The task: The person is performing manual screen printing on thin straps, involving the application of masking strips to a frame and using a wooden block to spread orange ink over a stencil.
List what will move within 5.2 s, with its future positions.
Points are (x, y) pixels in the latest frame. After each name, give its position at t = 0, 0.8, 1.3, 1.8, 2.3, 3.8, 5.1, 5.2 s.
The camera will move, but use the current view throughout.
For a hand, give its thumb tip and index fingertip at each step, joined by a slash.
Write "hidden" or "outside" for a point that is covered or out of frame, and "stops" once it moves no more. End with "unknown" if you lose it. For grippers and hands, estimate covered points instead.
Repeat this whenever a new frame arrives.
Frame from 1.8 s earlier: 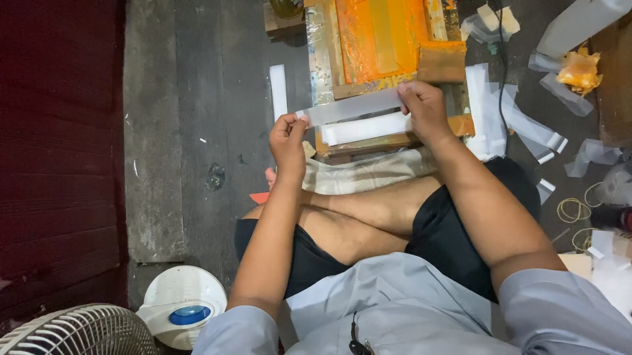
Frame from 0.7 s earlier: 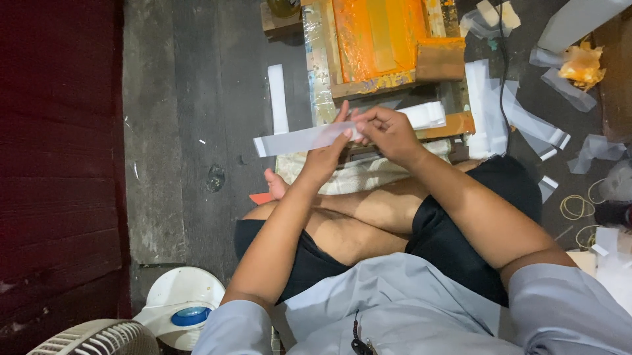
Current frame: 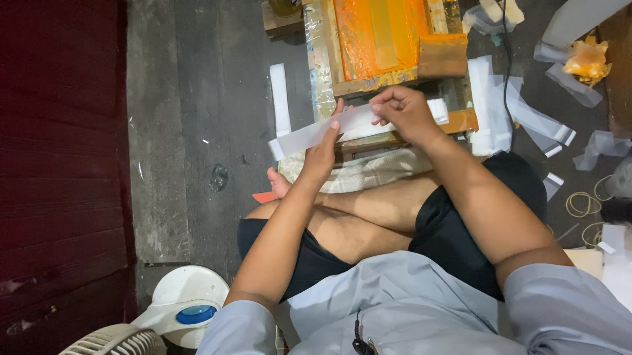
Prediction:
translucent white strap: (324, 131) (362, 106) (386, 79) (376, 64) (372, 56) (417, 15) (433, 6) (433, 6)
wooden screen frame with orange ink: (380, 34) (380, 34) (380, 34) (380, 34) outside outside stops
wooden block squeegee: (442, 56) (442, 56) (442, 56) (442, 56) (439, 38) outside stops
left hand: (334, 122)/(341, 99) (326, 122)/(329, 106) (343, 132)/(342, 122) (331, 127)/(328, 120) (327, 127)/(323, 122) (395, 87)/(386, 74) (389, 87)/(384, 77) (388, 88)/(382, 79)
right hand: (375, 109)/(374, 102) (410, 86)/(406, 80) (412, 53)/(408, 53) (423, 87)/(413, 26) (425, 68)/(420, 31) (440, 6)/outside stops

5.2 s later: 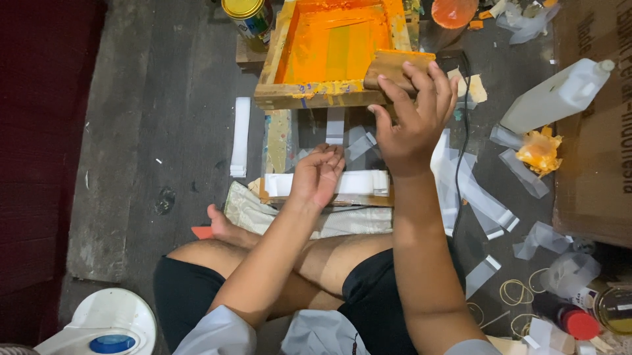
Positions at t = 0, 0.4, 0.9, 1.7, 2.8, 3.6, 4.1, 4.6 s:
wooden screen frame with orange ink: (334, 47) (336, 54) (338, 70) (330, 83) stops
wooden block squeegee: (400, 71) (396, 87) (382, 127) (385, 132) (340, 87) (334, 137) stops
left hand: (329, 157)/(327, 145) (258, 134)/(265, 137) (291, 128)/(272, 116) (305, 144)/(279, 109) (300, 155)/(277, 116) stops
right hand: (374, 105)/(380, 79) (373, 118)/(382, 84) (369, 141)/(363, 101) (386, 153)/(370, 111) (331, 92)/(329, 80) (323, 148)/(327, 140) stops

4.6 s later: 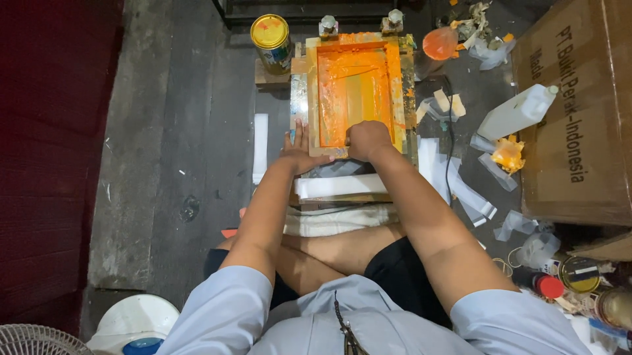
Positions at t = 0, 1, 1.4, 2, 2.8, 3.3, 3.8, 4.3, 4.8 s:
wooden block squeegee: (363, 138) (363, 138) (360, 124) (352, 90) (359, 100) (358, 90) (352, 130) (359, 82) (356, 104)
right hand: (353, 148)/(356, 145) (353, 147)/(356, 147) (349, 126)/(354, 132) (348, 102)/(343, 81) (346, 99)/(352, 104) (351, 104)/(342, 77) (346, 141)/(349, 141) (348, 89)/(349, 81) (350, 115)/(345, 105)

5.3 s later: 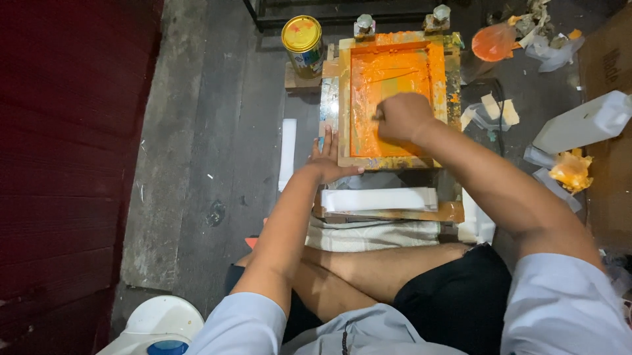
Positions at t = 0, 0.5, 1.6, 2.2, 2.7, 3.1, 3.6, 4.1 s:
wooden screen frame with orange ink: (392, 103) (392, 103) (392, 103) (392, 103) (392, 103) (395, 103) (398, 103) (402, 86)
wooden block squeegee: (395, 115) (391, 95) (392, 102) (436, 142) (438, 150) (438, 146) (443, 143) (461, 106)
right hand: (387, 123)/(384, 121) (379, 109)/(377, 79) (382, 115)/(381, 92) (438, 152)/(428, 131) (425, 170)/(423, 138) (423, 173)/(425, 130) (424, 169)/(427, 129) (438, 134)/(452, 112)

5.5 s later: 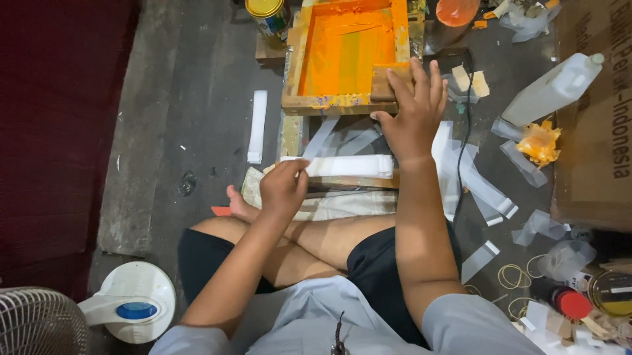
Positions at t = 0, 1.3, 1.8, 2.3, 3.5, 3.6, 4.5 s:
translucent white strap: (323, 133) (320, 118) (313, 116) (312, 116) (307, 120) (305, 120) (314, 115)
wooden block squeegee: (397, 83) (388, 105) stops
left hand: (302, 174)/(306, 163) (280, 149)/(276, 144) (276, 148)/(272, 143) (278, 147)/(274, 141) (266, 142)/(268, 141) (265, 142)/(268, 141) (279, 146)/(274, 134)
right hand: (375, 115)/(387, 74) (296, 141)/(301, 131) (321, 118)/(321, 118) (360, 90)/(360, 83) (359, 99)/(354, 93) (358, 100)/(353, 94) (358, 92)/(360, 77)

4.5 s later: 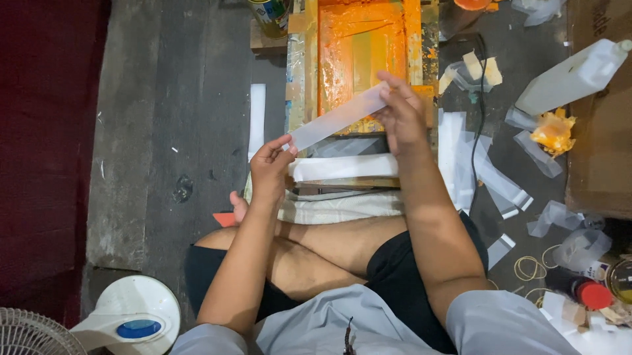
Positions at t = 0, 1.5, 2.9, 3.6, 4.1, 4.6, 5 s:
translucent white strap: (337, 118) (325, 127) (289, 149) (314, 129) (328, 123) (293, 133) (244, 125)
left hand: (296, 151)/(288, 137) (284, 147)/(276, 138) (299, 145)/(303, 128) (268, 134)/(274, 124) (284, 138)/(284, 138) (258, 161)/(262, 148) (249, 161)/(242, 150)
right hand: (383, 92)/(382, 75) (363, 104)/(359, 101) (324, 144)/(321, 138) (365, 116)/(363, 111) (375, 101)/(374, 95) (330, 112)/(330, 107) (248, 96)/(235, 94)

